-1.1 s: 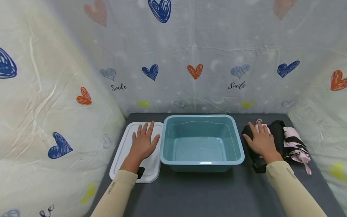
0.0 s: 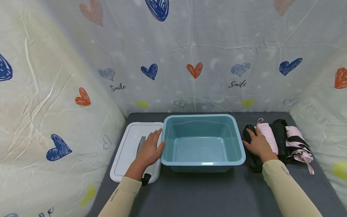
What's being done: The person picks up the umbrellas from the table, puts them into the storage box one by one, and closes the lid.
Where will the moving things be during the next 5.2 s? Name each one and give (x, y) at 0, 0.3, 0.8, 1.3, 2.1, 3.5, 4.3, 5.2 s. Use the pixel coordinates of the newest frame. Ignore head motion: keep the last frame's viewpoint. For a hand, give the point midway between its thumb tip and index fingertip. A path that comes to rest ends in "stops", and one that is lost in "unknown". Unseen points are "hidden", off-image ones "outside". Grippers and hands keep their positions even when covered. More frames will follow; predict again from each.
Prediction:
black folded umbrella: (251, 141) (251, 141) (251, 141) (248, 141) (253, 140) (249, 123) (225, 120) (204, 126)
right hand: (233, 134) (233, 135) (233, 135) (230, 138) (235, 134) (231, 120) (208, 117) (187, 124)

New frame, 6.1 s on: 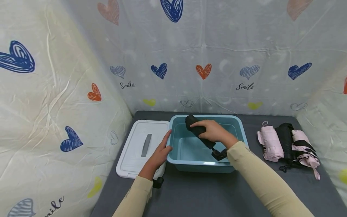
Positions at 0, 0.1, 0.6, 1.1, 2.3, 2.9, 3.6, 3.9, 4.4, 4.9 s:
black folded umbrella: (200, 131) (198, 132) (194, 137) (193, 141) (189, 147) (187, 150) stops
right hand: (184, 130) (183, 131) (179, 136) (177, 139) (173, 142) (172, 139) (177, 135) (181, 134) (184, 133) (191, 131)

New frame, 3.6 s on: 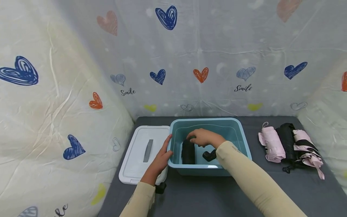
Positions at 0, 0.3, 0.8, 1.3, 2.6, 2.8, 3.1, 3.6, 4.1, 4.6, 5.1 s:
right hand: (178, 139) (182, 137) (185, 136) (192, 134) (216, 128) (220, 127) (227, 127) (236, 128) (240, 129) (244, 128) (249, 128)

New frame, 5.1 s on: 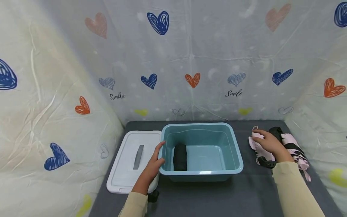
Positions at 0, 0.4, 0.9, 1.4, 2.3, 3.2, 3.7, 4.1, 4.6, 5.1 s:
pink folded umbrella: (262, 147) (263, 146) (263, 146) (263, 146) (261, 148) (261, 144) (260, 137) (257, 132) (254, 129) (252, 126)
right hand: (240, 133) (244, 135) (245, 139) (242, 142) (242, 144) (242, 139) (242, 134) (239, 131) (236, 127) (232, 125)

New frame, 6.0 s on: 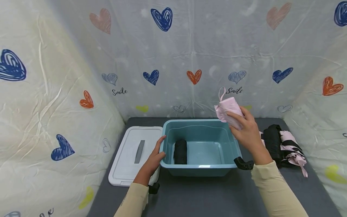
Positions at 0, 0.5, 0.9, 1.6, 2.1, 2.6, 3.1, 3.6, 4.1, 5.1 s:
pink folded umbrella: (233, 115) (223, 115) (216, 118) (202, 127) (198, 136) (197, 139) (198, 143) (197, 147) (192, 153) (194, 153)
right hand: (217, 120) (208, 121) (202, 125) (191, 133) (187, 138) (187, 141) (185, 142) (183, 146) (180, 144) (183, 142)

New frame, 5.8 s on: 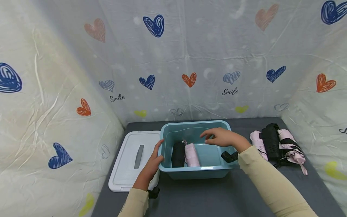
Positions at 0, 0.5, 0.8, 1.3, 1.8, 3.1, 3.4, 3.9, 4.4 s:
pink and black folded umbrella: (290, 146) (290, 146) (290, 146) (290, 146) (290, 146) (290, 146) (290, 146) (292, 146) (307, 150)
right hand: (192, 139) (204, 135) (210, 132) (224, 127) (236, 129) (251, 138) stops

